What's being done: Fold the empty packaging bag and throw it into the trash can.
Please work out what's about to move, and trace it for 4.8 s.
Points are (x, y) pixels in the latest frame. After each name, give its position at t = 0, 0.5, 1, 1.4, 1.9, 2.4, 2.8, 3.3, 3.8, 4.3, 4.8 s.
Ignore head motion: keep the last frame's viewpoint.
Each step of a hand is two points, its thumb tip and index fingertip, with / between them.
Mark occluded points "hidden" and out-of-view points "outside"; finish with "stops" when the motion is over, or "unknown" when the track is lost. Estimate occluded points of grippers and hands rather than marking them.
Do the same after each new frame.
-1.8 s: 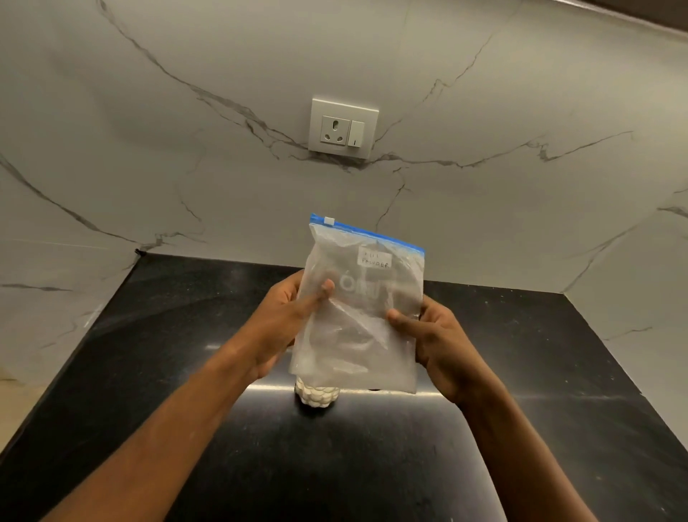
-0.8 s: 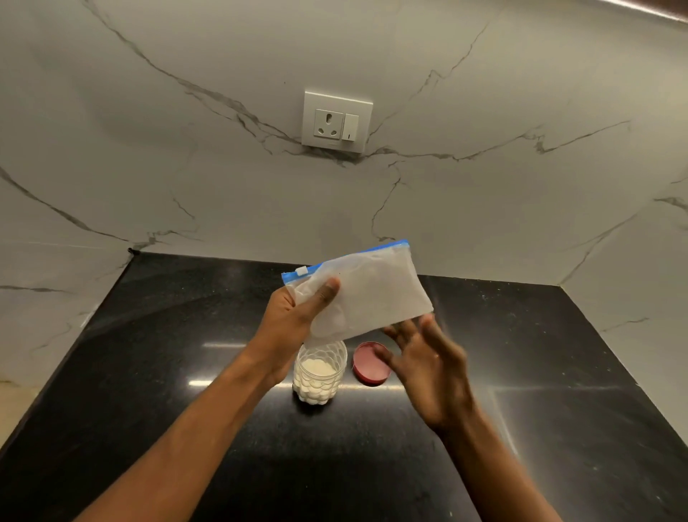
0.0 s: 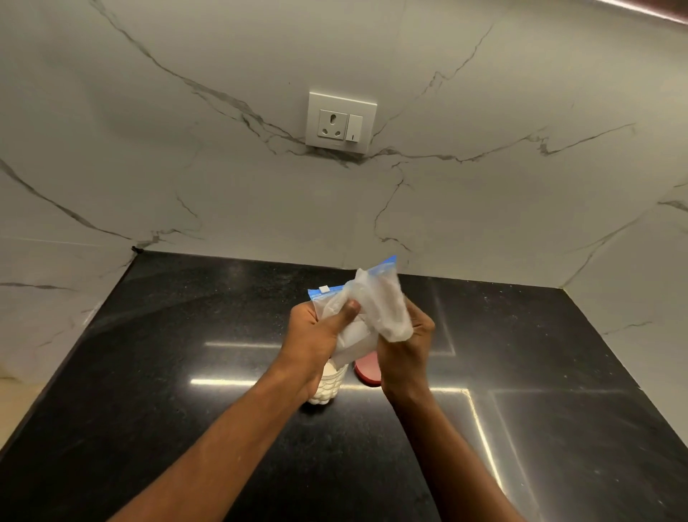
clear zip bag with blue seal: (363, 309) (348, 321) (350, 323) (353, 323) (354, 333) (353, 344) (307, 361) (49, 485) outside outside outside
left hand: (356, 300)/(355, 299) (348, 280)/(363, 298) (345, 300)/(355, 295) (336, 325)/(358, 309) (356, 325)/(346, 316) (348, 343)/(349, 331) (299, 353)/(284, 333) outside outside outside outside
right hand: (367, 303)/(369, 285) (350, 334)/(354, 293) (360, 327)/(365, 295) (370, 328)/(360, 315) (383, 334)/(367, 337) (361, 337)/(358, 333) (319, 366)/(317, 367) outside/(49, 510) outside outside outside

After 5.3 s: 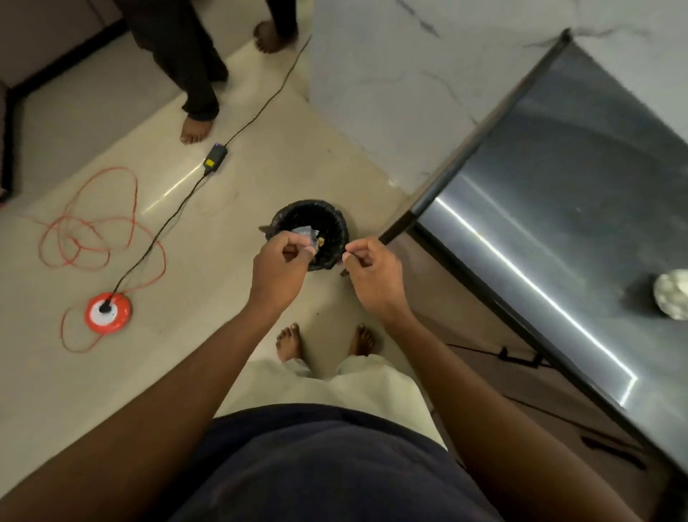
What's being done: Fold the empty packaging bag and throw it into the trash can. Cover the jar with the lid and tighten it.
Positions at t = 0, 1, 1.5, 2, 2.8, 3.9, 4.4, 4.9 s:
left hand: (308, 250)/(310, 245) outside outside outside outside outside outside outside
right hand: (346, 255)/(345, 249) outside outside outside outside outside outside outside

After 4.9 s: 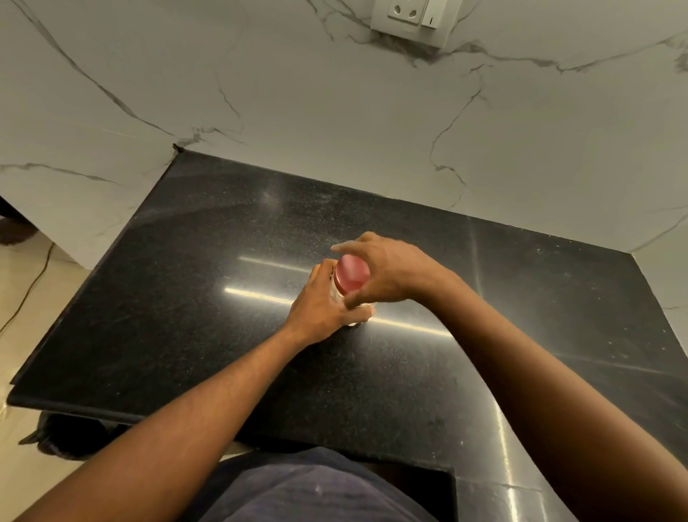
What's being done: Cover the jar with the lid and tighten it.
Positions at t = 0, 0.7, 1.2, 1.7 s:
left hand: (376, 313)/(349, 264) (373, 315)/(347, 268) (377, 314)/(351, 272) (356, 313)/(338, 270)
right hand: (341, 299)/(340, 252) (341, 306)/(342, 249) (328, 275)/(378, 260) (352, 312)/(376, 273)

